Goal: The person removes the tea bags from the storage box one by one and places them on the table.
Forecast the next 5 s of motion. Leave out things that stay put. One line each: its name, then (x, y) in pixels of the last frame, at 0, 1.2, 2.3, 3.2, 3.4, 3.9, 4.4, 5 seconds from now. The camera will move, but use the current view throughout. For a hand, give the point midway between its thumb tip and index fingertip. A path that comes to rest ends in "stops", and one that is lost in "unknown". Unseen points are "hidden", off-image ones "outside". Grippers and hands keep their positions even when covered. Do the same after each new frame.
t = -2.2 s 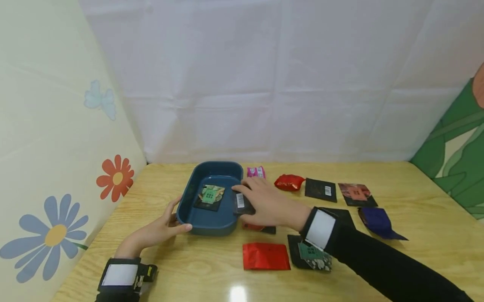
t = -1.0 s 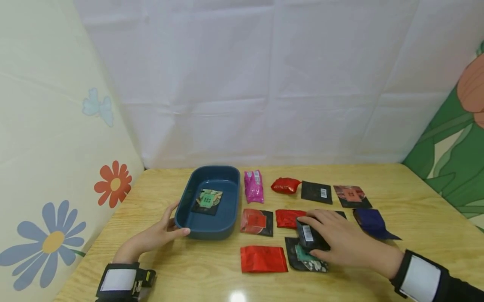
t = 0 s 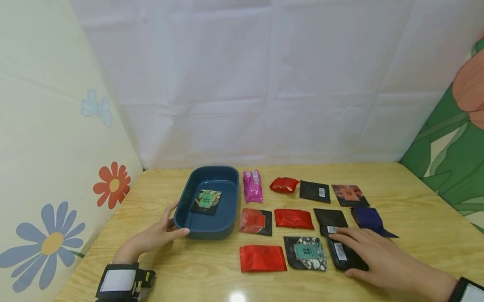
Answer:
right hand: (344, 256) (346, 261) (283, 225) (237, 194) (229, 193) (217, 198) (211, 196) (206, 200)

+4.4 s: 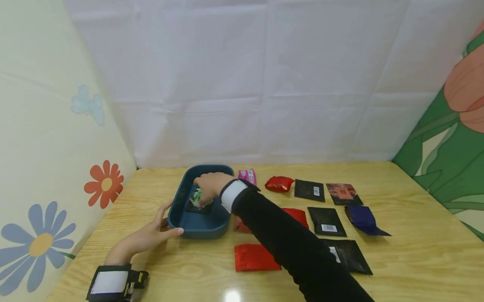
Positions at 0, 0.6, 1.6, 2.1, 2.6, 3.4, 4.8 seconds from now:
green patterned tea bag: (199, 200) (198, 205) hidden hidden hidden hidden (230, 207)
right hand: (205, 195) (200, 200) (203, 209) (203, 208) (204, 211) (207, 202) (235, 207)

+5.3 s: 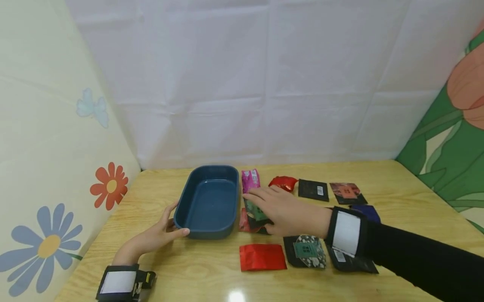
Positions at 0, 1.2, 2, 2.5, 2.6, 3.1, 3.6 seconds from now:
green patterned tea bag: (256, 215) (326, 240) (369, 251) (382, 255) (383, 256) (390, 259) (390, 261)
dark purple tea bag: (367, 213) (367, 213) (366, 213) (374, 218) (375, 218) stops
right hand: (264, 212) (329, 241) (370, 249) (383, 258) (386, 259) (393, 263) (393, 264)

